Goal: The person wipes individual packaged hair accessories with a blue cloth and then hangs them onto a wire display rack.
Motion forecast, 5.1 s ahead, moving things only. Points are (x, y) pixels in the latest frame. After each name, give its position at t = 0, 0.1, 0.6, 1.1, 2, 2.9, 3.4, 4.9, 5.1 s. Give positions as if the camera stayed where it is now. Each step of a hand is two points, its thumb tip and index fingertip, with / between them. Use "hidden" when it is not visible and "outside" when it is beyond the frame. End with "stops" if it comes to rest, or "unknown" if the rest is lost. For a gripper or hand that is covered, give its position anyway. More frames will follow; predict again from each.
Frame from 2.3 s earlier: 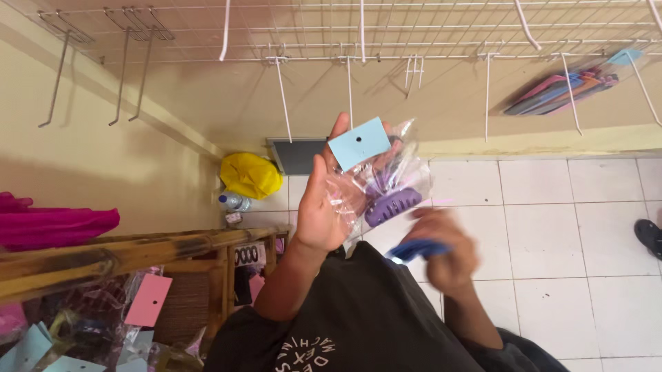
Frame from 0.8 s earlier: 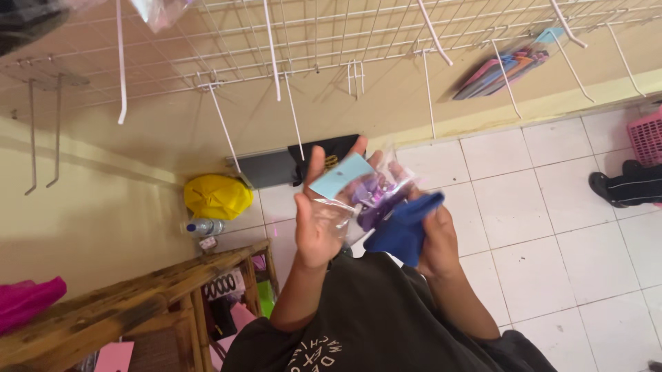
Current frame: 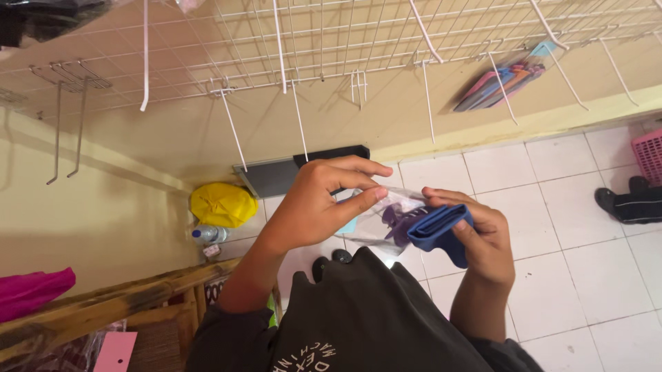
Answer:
blue cloth: (442, 231) (445, 231) (420, 207) (451, 195) (430, 261) (408, 250) (500, 215) (433, 210) (434, 211)
packaged purple hair claw clip: (385, 219) (385, 217) (377, 168) (393, 185) (413, 179) (425, 199) (422, 201) (374, 214) (374, 217)
left hand: (381, 196)/(384, 190) (380, 189)/(382, 185) (346, 163)/(368, 141) (365, 177)/(394, 174) (368, 175)/(410, 163) (412, 195)/(421, 183) (381, 196)/(411, 185) (318, 217)/(352, 178) (320, 215)/(356, 178)
right hand: (454, 223)/(436, 205) (454, 217)/(436, 203) (448, 182)/(427, 162) (461, 173)/(439, 163) (427, 261)/(419, 254) (421, 252)/(421, 238) (501, 214)/(521, 190) (454, 191)/(419, 183) (455, 189)/(422, 180)

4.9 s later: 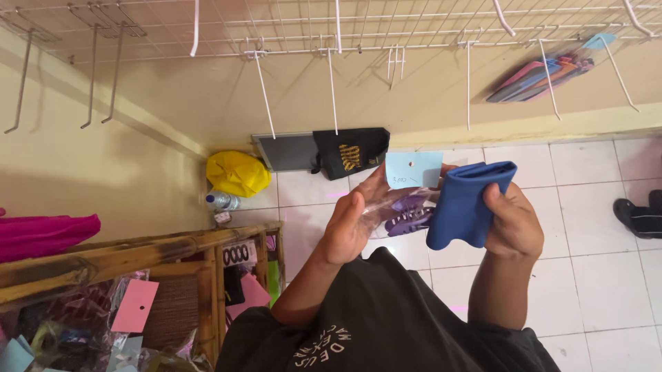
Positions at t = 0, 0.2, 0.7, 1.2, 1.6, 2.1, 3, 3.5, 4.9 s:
blue cloth: (468, 203) (471, 203) (397, 238) (510, 281) (531, 223) (591, 149) outside outside outside
packaged purple hair claw clip: (409, 198) (409, 201) (416, 187) (454, 231) (480, 200) (551, 144) outside outside outside
left hand: (355, 193)/(391, 159) (357, 191)/(395, 159) (366, 193)/(404, 173) (412, 217)/(448, 208) (443, 191)/(474, 181) (534, 173)/(555, 116) outside outside outside
right hand: (495, 185)/(456, 174) (498, 182)/(461, 170) (391, 248)/(384, 224) (533, 283)/(498, 269) (563, 223)/(514, 204) (627, 153)/(571, 139) outside outside outside

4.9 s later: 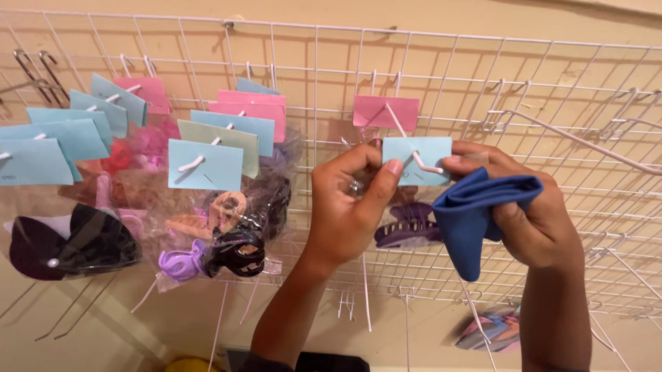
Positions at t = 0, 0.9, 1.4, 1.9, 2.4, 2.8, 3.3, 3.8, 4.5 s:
blue cloth: (476, 212) (421, 170) (399, 295) outside outside outside outside outside outside
packaged purple hair claw clip: (411, 196) (379, 153) (362, 143) stops
left hand: (395, 164)/(396, 179) (373, 133)/(354, 119) (341, 281)/(333, 267) (299, 370)/outside outside outside outside unknown
right hand: (498, 201)/(457, 173) (431, 149)/(413, 128) (408, 290)/(392, 259) (320, 361)/(306, 347) outside outside outside outside outside

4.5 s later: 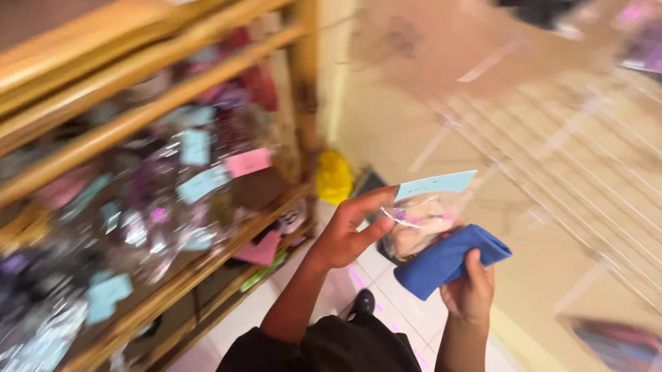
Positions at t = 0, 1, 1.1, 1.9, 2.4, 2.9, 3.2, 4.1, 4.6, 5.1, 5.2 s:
blue cloth: (450, 259) (538, 291) (532, 292) (530, 309) (555, 313) (583, 338) (542, 345) (542, 345) (571, 352) outside outside
packaged beige hair claw clip: (422, 215) hidden hidden (462, 317) (506, 305) (559, 343) (577, 342) (576, 341) (514, 335) (561, 310) (559, 323)
left hand: (395, 220)/(403, 195) (493, 292)/(509, 295) (487, 289)/(489, 309) (487, 289)/(495, 316) (508, 293)/(531, 292) (512, 300)/(540, 311) (542, 313)/(582, 335) (541, 344)/(580, 335) (512, 329)/(530, 323) (531, 275)/(571, 283) (527, 286)/(568, 302)
right hand: (478, 253)/(462, 230) (533, 312)/(563, 297) (509, 296)/(542, 277) (512, 321)/(543, 284) (539, 336)/(565, 291) (564, 341)/(613, 318) (532, 340)/(586, 336) (549, 354)/(608, 344) (539, 335)/(597, 330) outside outside

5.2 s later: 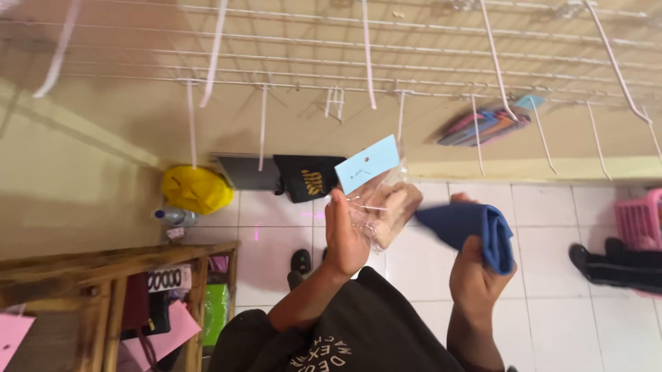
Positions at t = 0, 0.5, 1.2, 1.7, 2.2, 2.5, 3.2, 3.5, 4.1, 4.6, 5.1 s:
blue cloth: (471, 229) (384, 219) (418, 235) (379, 221) (413, 217) (411, 219) (440, 224) (442, 217) (437, 219) (467, 229) (413, 289)
packaged beige hair claw clip: (379, 194) (396, 207) (406, 199) (395, 181) (396, 216) (390, 244) (402, 226) (406, 212) (419, 184) (406, 198) (401, 202)
left hand: (335, 192)/(376, 171) (332, 239)/(393, 177) (350, 223)/(378, 125) (355, 161)/(392, 135) (361, 176)/(411, 163) (386, 201)/(418, 190) (405, 213)/(395, 158) (403, 189)/(398, 148) (395, 181)/(417, 157) (375, 192)/(405, 184) (361, 181)/(402, 182)
right hand: (459, 234)/(457, 203) (366, 235)/(362, 202) (405, 261)/(385, 231) (369, 239)/(358, 208) (424, 232)/(424, 196) (420, 239)/(419, 197) (438, 242)/(442, 205) (444, 232)/(451, 207) (464, 215)/(441, 197) (464, 222)/(472, 197) (423, 277)/(402, 267)

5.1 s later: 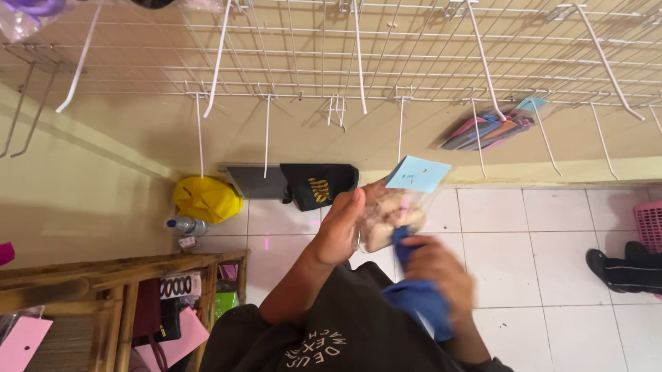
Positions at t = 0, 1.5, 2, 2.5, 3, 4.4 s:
blue cloth: (417, 289) (396, 263) (454, 224) (511, 237) (512, 262) (431, 282)
packaged beige hair claw clip: (400, 206) (401, 196) (444, 224) (452, 228) (421, 212) (451, 229)
left hand: (360, 187)/(401, 186) (359, 175)/(395, 155) (427, 205)/(455, 183) (423, 193)/(454, 176) (389, 190)/(412, 158) (398, 220)/(438, 181)
right hand: (427, 277)/(405, 268) (392, 271)/(388, 252) (454, 232)/(465, 203) (513, 234)/(506, 213) (525, 258)/(511, 240) (459, 273)/(448, 249)

